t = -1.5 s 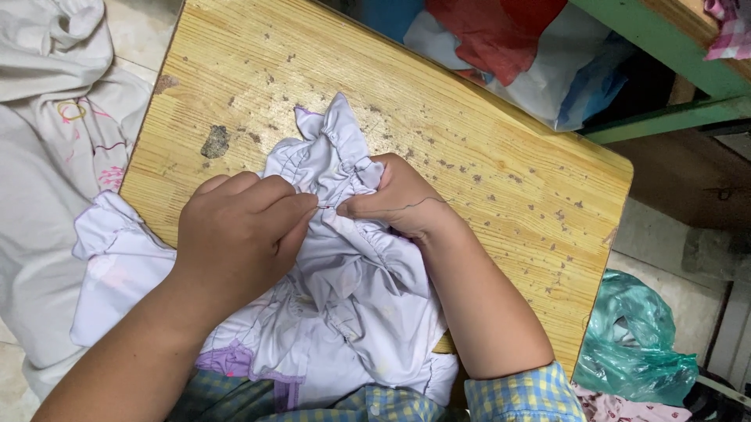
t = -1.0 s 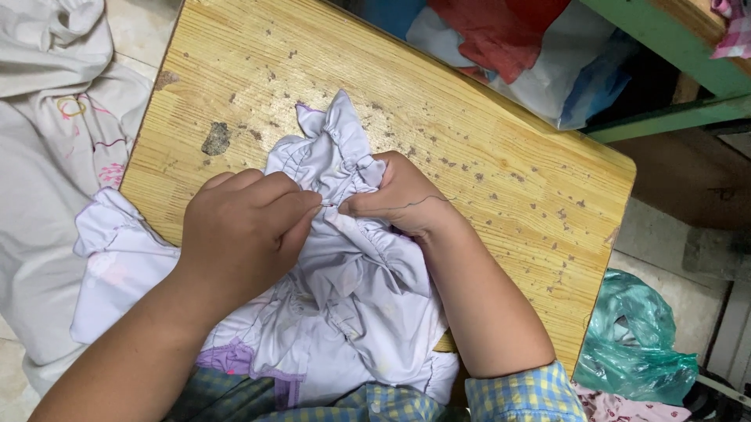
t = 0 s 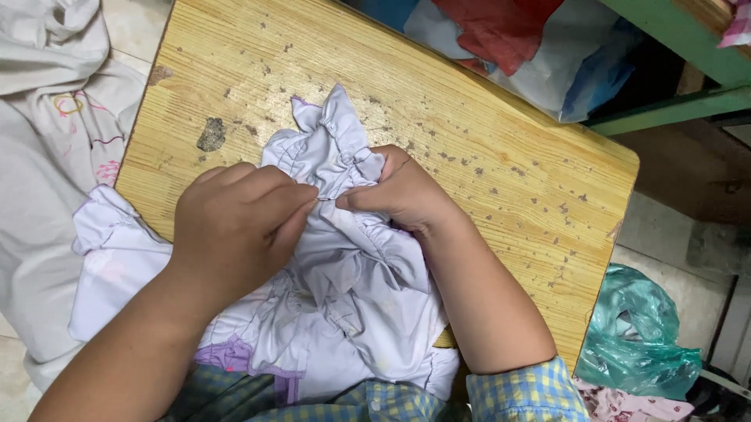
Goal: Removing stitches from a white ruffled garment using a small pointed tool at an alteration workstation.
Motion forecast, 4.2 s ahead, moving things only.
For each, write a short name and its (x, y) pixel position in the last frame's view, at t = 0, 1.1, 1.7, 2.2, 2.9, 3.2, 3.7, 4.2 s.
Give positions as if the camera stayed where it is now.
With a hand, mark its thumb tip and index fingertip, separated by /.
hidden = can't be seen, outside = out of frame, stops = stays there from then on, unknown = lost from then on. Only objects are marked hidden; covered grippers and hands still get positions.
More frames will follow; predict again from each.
small white-handled seam ripper: (318, 199) (316, 199) (245, 240) (314, 193) (314, 195) (315, 193) (300, 203) (315, 190)
left hand: (310, 197)/(313, 201) (304, 194)/(307, 206) (296, 259)/(300, 257) (306, 187)/(306, 199) (305, 191)/(308, 198) (306, 188)/(305, 200) (313, 200)/(320, 202) (307, 186)/(309, 195)
right hand: (338, 203)/(345, 189) (338, 205)/(345, 191) (336, 197)/(362, 185) (334, 201)/(349, 190) (336, 202)/(362, 189) (335, 202)/(356, 191) (341, 201)/(357, 191) (338, 199)/(345, 191)

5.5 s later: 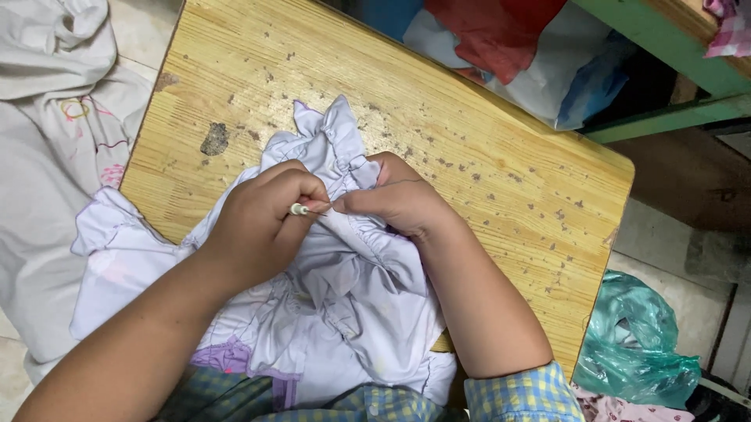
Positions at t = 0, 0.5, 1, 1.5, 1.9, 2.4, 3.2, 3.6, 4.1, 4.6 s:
small white-handled seam ripper: (300, 210) (203, 162) (316, 200) (314, 200) (314, 199) (291, 199) (277, 211) (312, 192) stops
left hand: (320, 195)/(321, 208) (248, 164)/(246, 155) (308, 197)/(305, 205) (308, 196)/(304, 206) (305, 193)/(303, 207) (310, 198)/(316, 204) (317, 215)/(322, 223) (302, 185)/(307, 193) (303, 187)/(299, 204) (306, 187)/(300, 203)
right hand: (340, 212)/(341, 201) (336, 201)/(343, 189) (338, 206)/(348, 192) (337, 207)/(349, 192) (336, 207)/(346, 194) (335, 206)/(341, 191) (338, 207)/(350, 196) (337, 200)/(348, 187) stops

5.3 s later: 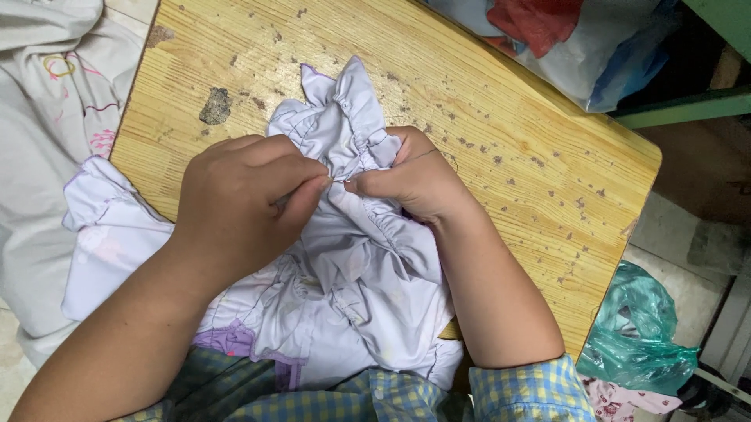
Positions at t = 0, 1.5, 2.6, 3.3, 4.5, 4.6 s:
small white-handled seam ripper: (324, 179) (321, 175) (280, 170) (326, 176) (292, 176) (289, 176)
left hand: (323, 171)/(319, 185) (316, 165)/(318, 175) (310, 167)/(314, 165) (319, 167)/(312, 185) (321, 173)/(325, 179) (326, 175)/(330, 181)

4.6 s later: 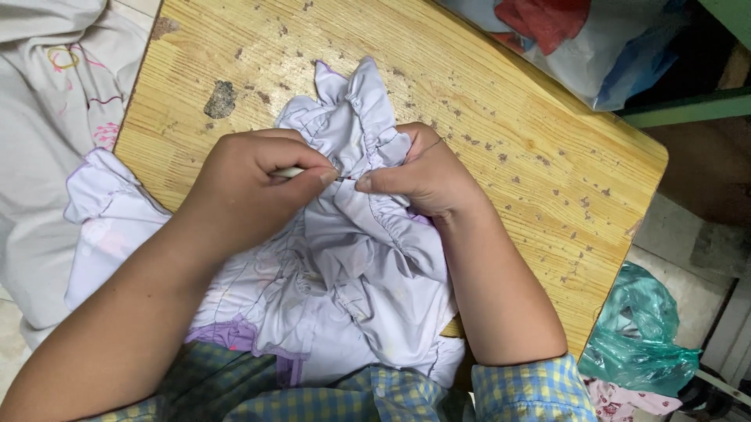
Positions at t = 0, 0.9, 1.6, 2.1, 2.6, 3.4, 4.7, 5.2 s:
small white-handled seam ripper: (296, 172) (333, 167) (332, 168) (333, 167) (332, 166) hidden (335, 164) (285, 173)
left hand: (333, 172)/(336, 178) (327, 157)/(319, 177) (327, 157)/(318, 173) (325, 157)/(321, 174) (325, 155)/(318, 173) (283, 219)/(287, 225) (325, 154)/(318, 172) (333, 178)/(331, 180)
right hand: (358, 188)/(361, 168) (352, 177)/(373, 163) (351, 176)/(373, 165) (352, 176)/(379, 165) (350, 175)/(371, 165) (356, 171)/(377, 161) (348, 175)/(368, 162) (348, 175)/(363, 161)

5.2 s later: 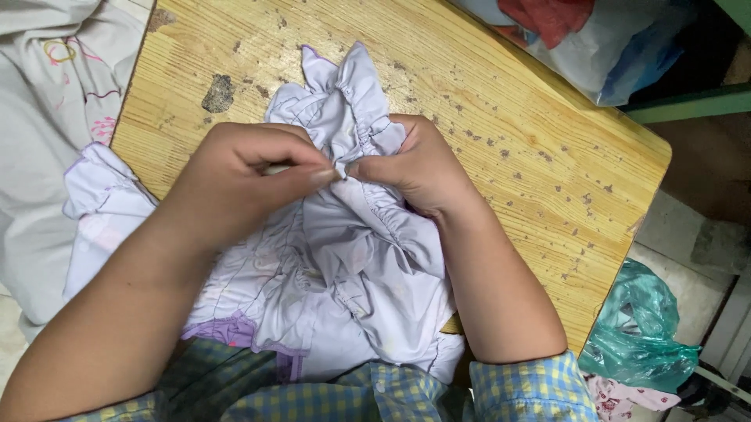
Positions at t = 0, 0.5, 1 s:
small white-handled seam ripper: (284, 170) (314, 156) (309, 151)
left hand: (332, 175)/(331, 177) (349, 159)/(335, 148) (342, 158)/(340, 136)

